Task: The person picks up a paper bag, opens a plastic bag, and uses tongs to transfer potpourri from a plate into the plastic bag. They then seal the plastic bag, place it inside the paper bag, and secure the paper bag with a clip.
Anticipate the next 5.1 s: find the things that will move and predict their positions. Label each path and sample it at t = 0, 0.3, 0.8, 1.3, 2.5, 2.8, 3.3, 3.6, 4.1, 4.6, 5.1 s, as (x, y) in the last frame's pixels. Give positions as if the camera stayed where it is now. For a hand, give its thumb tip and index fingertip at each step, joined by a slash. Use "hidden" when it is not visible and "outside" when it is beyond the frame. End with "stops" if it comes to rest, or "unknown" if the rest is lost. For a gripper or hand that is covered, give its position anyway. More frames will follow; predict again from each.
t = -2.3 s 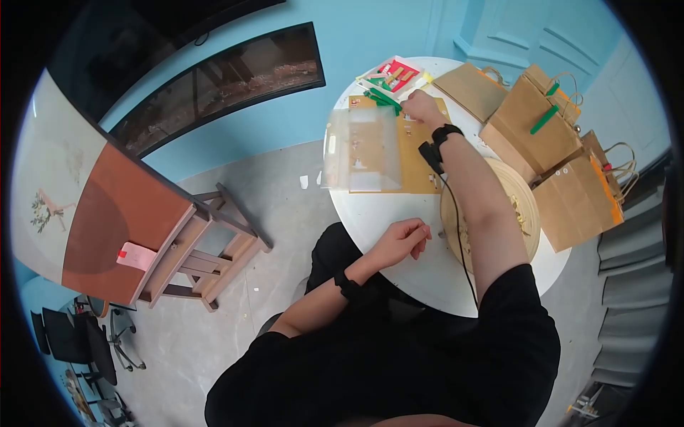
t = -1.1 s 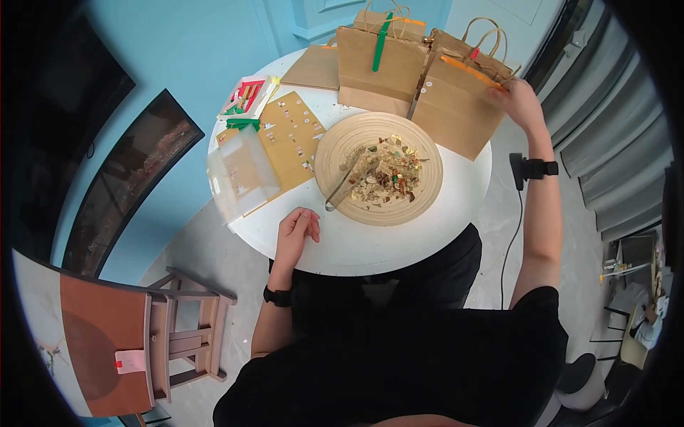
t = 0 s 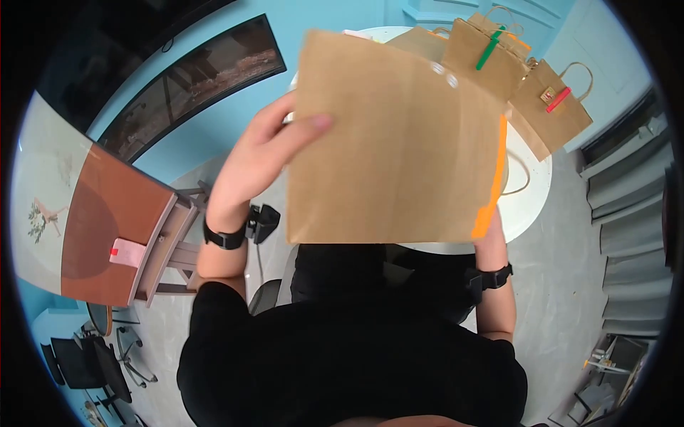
brown paper bag with orange tape: (395, 144) (433, 153) (354, 147) (266, 96) (422, 43) (418, 47) stops
zip bag with many orange dots: hidden hidden (482, 176) (529, 191) (546, 218) (512, 184) (429, 177) (425, 211) (430, 223) (441, 228) (446, 233)
left hand: (328, 116)/(336, 104) (390, 116)/(391, 101) (255, 120)/(270, 110) (222, 147)/(224, 135) (405, 41)/(401, 48) (455, 111)/(463, 115) (389, 165)/(384, 155) (381, 181)/(374, 172) (423, 228)/(419, 238) (435, 234)/(426, 245) (398, 234)/(384, 243)
right hand: (477, 187)/(461, 175) (454, 194)/(442, 185) (487, 198)/(477, 181) (554, 215)/(548, 195) (564, 238)/(559, 220) (551, 208)/(534, 183) (479, 195)/(478, 203) (449, 230)/(455, 233) (426, 243)/(427, 244) (445, 241)/(449, 242) (477, 231)/(480, 239)

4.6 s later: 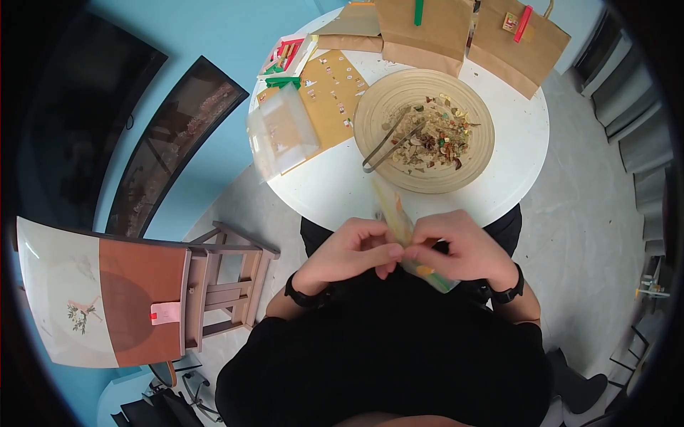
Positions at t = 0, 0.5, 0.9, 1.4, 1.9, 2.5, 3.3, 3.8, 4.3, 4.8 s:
zip bag with many orange dots: (406, 237) (414, 239) (407, 275) (452, 169) (458, 129) (453, 94) (430, 92) (410, 146) (445, 182) (387, 186)
left hand: (400, 246)/(396, 258) (363, 254)/(350, 267) (350, 247)/(357, 191) (427, 207)/(443, 204) (425, 135)/(471, 163) (395, 111)/(446, 145) (352, 112)/(409, 155) (388, 198)/(400, 174) (382, 230)/(389, 234) (336, 173)/(356, 170)
right hand: (412, 252)/(419, 250) (453, 226)/(459, 235) (455, 260)/(470, 265) (523, 173)/(495, 165) (504, 111)/(495, 119) (498, 61)/(493, 81) (498, 58)/(485, 82) (490, 205)/(494, 153) (506, 151)/(492, 142) (415, 190)/(407, 186)

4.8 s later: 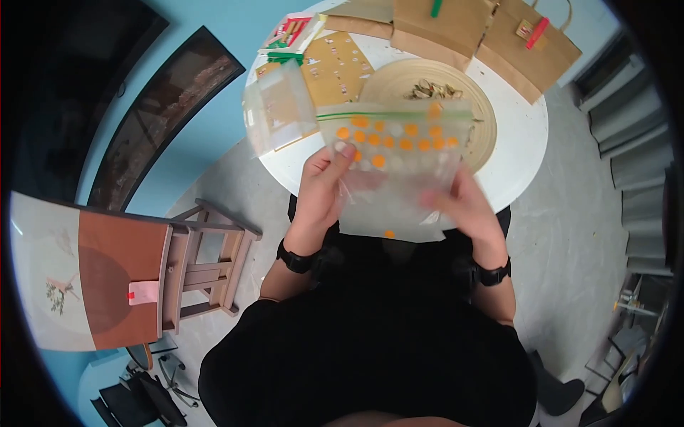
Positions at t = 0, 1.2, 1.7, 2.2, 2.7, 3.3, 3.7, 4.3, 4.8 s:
zip bag with many orange dots: (393, 169) (280, 102) (282, 110) stops
plain brown paper bag: (438, 28) (438, 28) (438, 28) (438, 28) (438, 28) (434, 13) outside (293, 103) (348, 79)
long green sealing clip: (436, 9) (436, 9) outside outside (288, 59) stops
left hand: (343, 149)/(363, 149) (298, 125)/(278, 108) (282, 144)/(272, 128) (293, 174)/(293, 166) (294, 176)/(295, 169) (298, 175)/(298, 168) (293, 164)/(288, 151) (196, 178)/(213, 150) (231, 113)/(236, 94)
right hand: (425, 174)/(416, 170) (474, 156)/(464, 162) outside outside (297, 43)/(310, 37) (459, 2)/outside outside (366, 110)/(364, 114) (434, 100)/(413, 96)

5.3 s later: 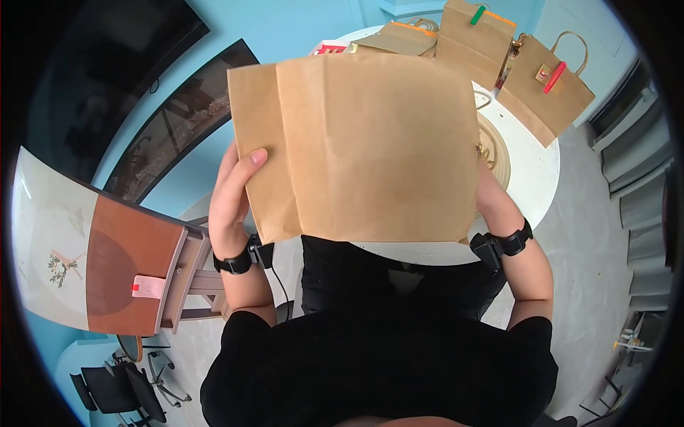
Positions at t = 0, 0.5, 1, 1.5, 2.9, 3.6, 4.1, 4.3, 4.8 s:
plain brown paper bag: (358, 147) (299, 60) (398, 42) (390, 52) stops
zip bag with orange and white dots: hidden (543, 138) (564, 192) (464, 192) (401, 231) (397, 269) (496, 257) (478, 214) (468, 172)
left hand: (260, 148)/(267, 124) (244, 113)/(255, 98) (378, 39)/(375, 47) (402, 183)/(419, 158) (399, 239)/(403, 248) (348, 252)/(363, 205) (424, 306)/(474, 269) (431, 245)/(457, 223) (443, 181)/(448, 174)
right hand: (435, 156)/(428, 137) (586, 146)/(574, 125) (587, 201)/(581, 183) (502, 190)/(487, 187) (398, 246)/(406, 257) (442, 257)/(457, 267) (522, 181)/(528, 200) (535, 173)/(514, 174) (510, 197)/(511, 178)

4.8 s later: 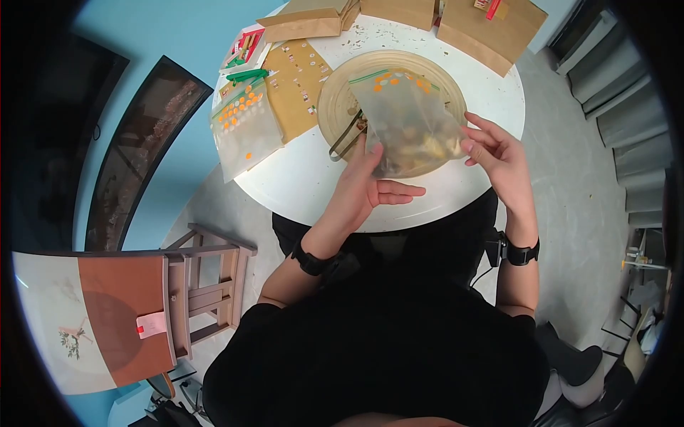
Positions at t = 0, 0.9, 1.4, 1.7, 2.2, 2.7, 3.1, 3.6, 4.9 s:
zip bag with orange and white dots: (408, 123) (402, 64) (406, 66) (410, 106) (379, 160) (308, 166) (300, 149) (329, 227) (250, 138)
left hand: (378, 142)/(389, 131) (339, 29)/(366, 62) (322, 46)/(342, 48) (318, 176)/(333, 111) (302, 260)/(270, 171) (220, 154)/(237, 139) (216, 155)/(230, 137) (239, 229)/(262, 224) (199, 118)/(189, 116)
right hand: (466, 140)/(464, 118) (469, 24)/(464, 21) (503, 37)/(491, 16) (506, 101)/(475, 93) (428, 91)/(408, 93) (371, 191)/(369, 186) (382, 178)/(379, 164) (367, 200)/(359, 189) (384, 142)/(368, 132)

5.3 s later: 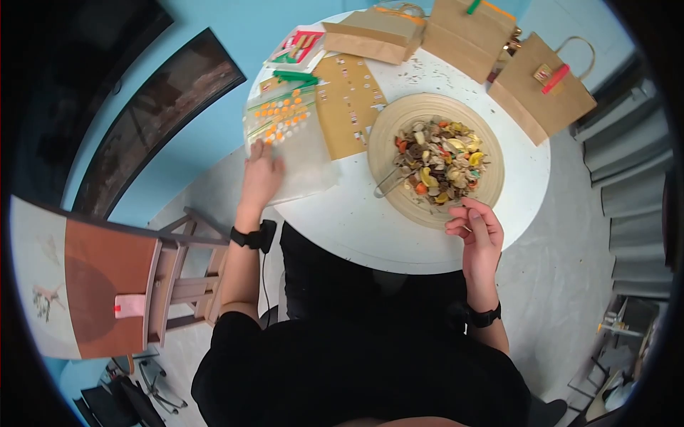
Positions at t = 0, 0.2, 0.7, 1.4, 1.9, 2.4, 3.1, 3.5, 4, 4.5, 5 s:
red sealing clip: (555, 79) (555, 79) (557, 80) (326, 72) (304, 85) stops
brown paper bag with sticker label: (541, 89) (541, 89) (541, 89) (541, 89) (541, 89) (538, 89) (330, 132) (291, 180) (337, 217) (276, 175) (163, 130)
zip bag of potpourri with orange dots: hidden hidden hidden hidden hidden hidden hidden hidden hidden (423, 128) (584, 141)
left hand: (278, 161)/(267, 142) (263, 144)/(256, 129) (271, 150)/(253, 131) (277, 204)/(270, 187) (272, 221)/(268, 207) (286, 225)/(289, 212) (235, 205)/(258, 158) (210, 237)/(229, 200) (198, 286)/(180, 185) (155, 239)/(159, 207) (150, 206)/(142, 177)
right hand: (475, 211)/(462, 199) (497, 204)/(484, 193) (561, 70)/(568, 62) (337, 58)/(345, 66) (444, 44)/(444, 48) (572, 86)/(577, 81) (521, 245)/(489, 199) (440, 195)/(431, 192) (410, 190)/(389, 176) (447, 172)/(423, 150) (634, 179)/(624, 145)

